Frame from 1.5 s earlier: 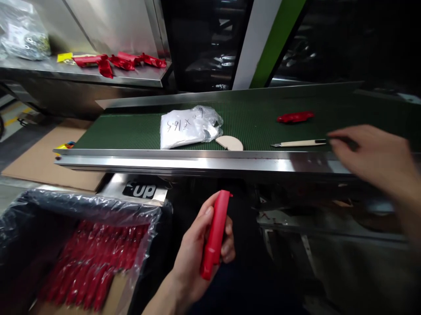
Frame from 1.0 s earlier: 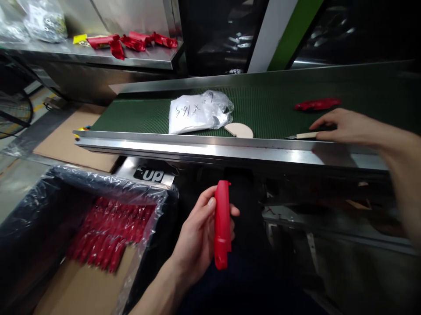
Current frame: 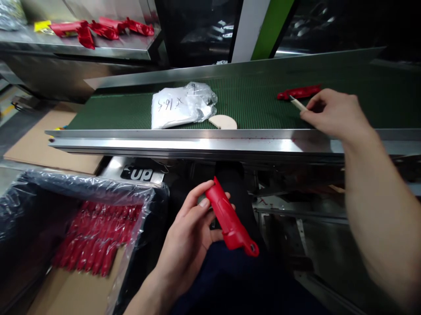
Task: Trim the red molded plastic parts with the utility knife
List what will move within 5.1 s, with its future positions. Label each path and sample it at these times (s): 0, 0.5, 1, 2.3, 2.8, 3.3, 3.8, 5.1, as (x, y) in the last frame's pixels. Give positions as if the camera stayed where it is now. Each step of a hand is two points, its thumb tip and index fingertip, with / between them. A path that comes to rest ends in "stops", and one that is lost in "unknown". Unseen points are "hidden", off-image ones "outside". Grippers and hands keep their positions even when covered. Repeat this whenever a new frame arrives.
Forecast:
red molded plastic handle half: (230, 219) (220, 236) (218, 244) (220, 263) (216, 265) (205, 255) (189, 246) (210, 266)
cream-handled utility knife: (307, 111) (358, 145) (257, 203) (238, 208) (234, 218) (241, 253) (239, 275) (247, 203)
left hand: (210, 201)/(211, 185) (207, 204)/(216, 194) (213, 209)/(220, 203) (216, 219)/(230, 219) (214, 221)/(222, 219) (206, 211)/(213, 209) (199, 197)/(203, 201) (234, 260)/(226, 236)
right hand: (301, 111)/(309, 110) (318, 128)/(324, 99) (253, 212)/(239, 193) (258, 223)/(241, 208) (262, 233)/(238, 221) (254, 268)/(227, 256) (266, 289)/(238, 278) (267, 220)/(249, 205)

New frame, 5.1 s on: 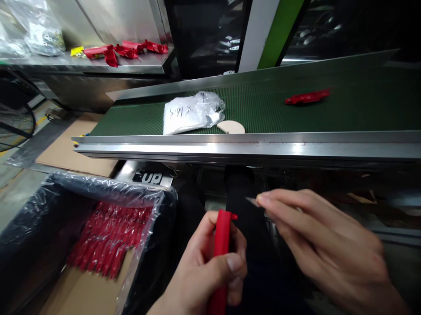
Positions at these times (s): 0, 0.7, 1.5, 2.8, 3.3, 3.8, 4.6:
red molded plastic handle half: (221, 261) (215, 261) (217, 267) (256, 106) (272, 107) stops
red molded plastic handle half with notched end: (307, 97) (307, 97) (307, 97) (307, 97) (308, 89) (331, 112) (254, 216)
cream-handled utility knife: (257, 203) (242, 206) (278, 215) hidden hidden hidden (271, 220)
left hand: (244, 256)/(235, 234) (224, 255)/(237, 241) (222, 242)/(241, 236) (271, 96)/(263, 86) (310, 95)/(308, 82) (307, 131)/(329, 85) (241, 226)/(241, 211)
right hand: (278, 221)/(259, 204) (267, 223)/(247, 207) (268, 232)/(245, 221) unknown

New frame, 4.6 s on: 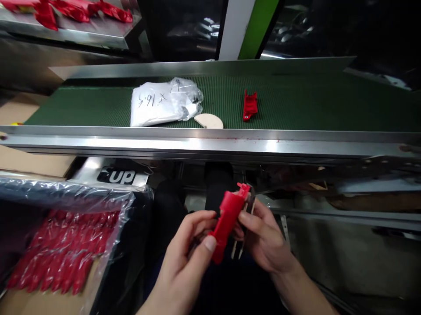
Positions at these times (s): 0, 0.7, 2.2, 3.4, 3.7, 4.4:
red molded plastic handle half with notched end: (228, 220) (206, 238) (210, 275) (208, 276) (209, 276) (210, 273)
cream-handled utility knife: (244, 226) (229, 226) (248, 221) (249, 227) (249, 224) (255, 224)
left hand: (213, 235)/(214, 216) (199, 231)/(197, 203) (219, 275)/(208, 234) (214, 283)/(204, 244) (219, 280)/(206, 244) (222, 273)/(211, 242)
right hand: (239, 212)/(231, 197) (213, 220)/(211, 211) (219, 217)/(226, 233) (227, 230)/(222, 236) (225, 233)/(222, 237) (228, 234)/(224, 238)

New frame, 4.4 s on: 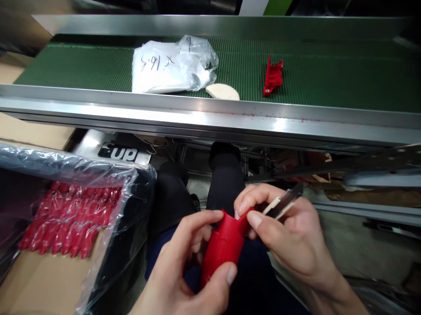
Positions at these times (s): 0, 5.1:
cream-handled utility knife: (280, 205) (272, 89)
right hand: (245, 214)/(241, 217) (183, 181)/(172, 195)

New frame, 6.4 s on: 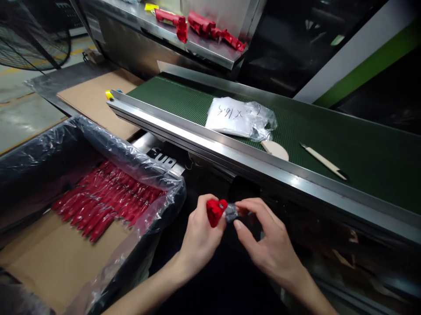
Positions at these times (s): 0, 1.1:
red molded plastic handle half: (215, 211) (230, 240)
red molded plastic handle half with notched end: (218, 208) (231, 235)
small clear plastic bag: (230, 213) (210, 198)
left hand: (225, 220)/(220, 206) (206, 190)/(197, 185)
right hand: (238, 223)/(235, 214) (264, 253)/(257, 249)

